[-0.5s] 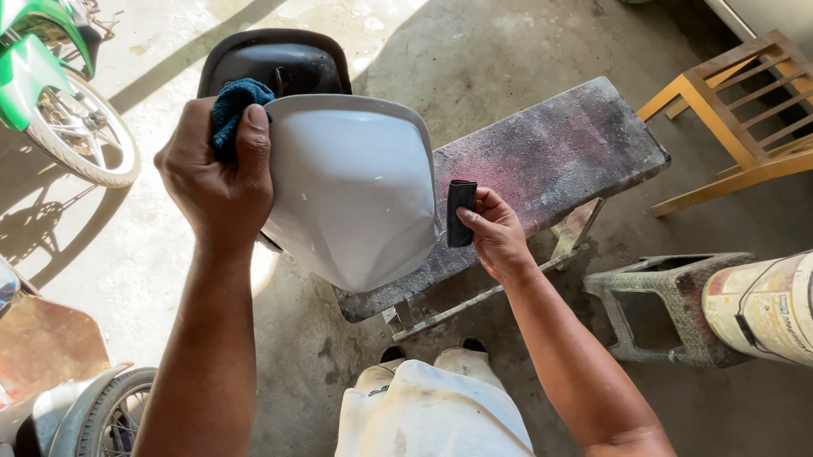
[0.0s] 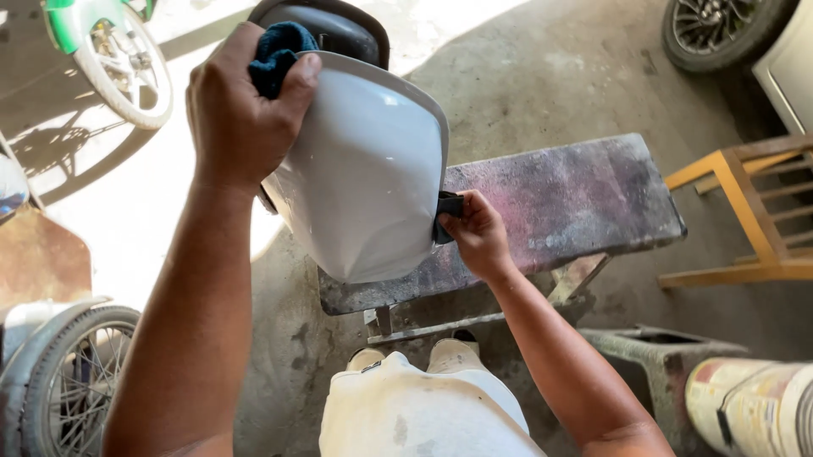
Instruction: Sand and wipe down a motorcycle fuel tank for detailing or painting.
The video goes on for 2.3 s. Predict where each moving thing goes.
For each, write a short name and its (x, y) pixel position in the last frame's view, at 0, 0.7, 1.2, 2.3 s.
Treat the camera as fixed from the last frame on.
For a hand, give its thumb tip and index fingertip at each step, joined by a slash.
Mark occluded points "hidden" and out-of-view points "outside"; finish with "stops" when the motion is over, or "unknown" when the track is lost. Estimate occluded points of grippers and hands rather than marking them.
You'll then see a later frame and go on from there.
glossy grey motorcycle tank: (360, 163) (407, 155) (406, 149) (401, 144)
blue cloth: (278, 55) (338, 41) (328, 36) (317, 38)
folded black sandpaper: (447, 215) (461, 225) (461, 233) (467, 183)
left hand: (304, 67)/(282, 78) (370, 49)/(352, 38) (355, 51)/(342, 42) (349, 45)/(331, 41)
right hand: (440, 216)/(443, 208) (454, 224)/(456, 214) (455, 230)/(457, 219) (463, 184)/(469, 177)

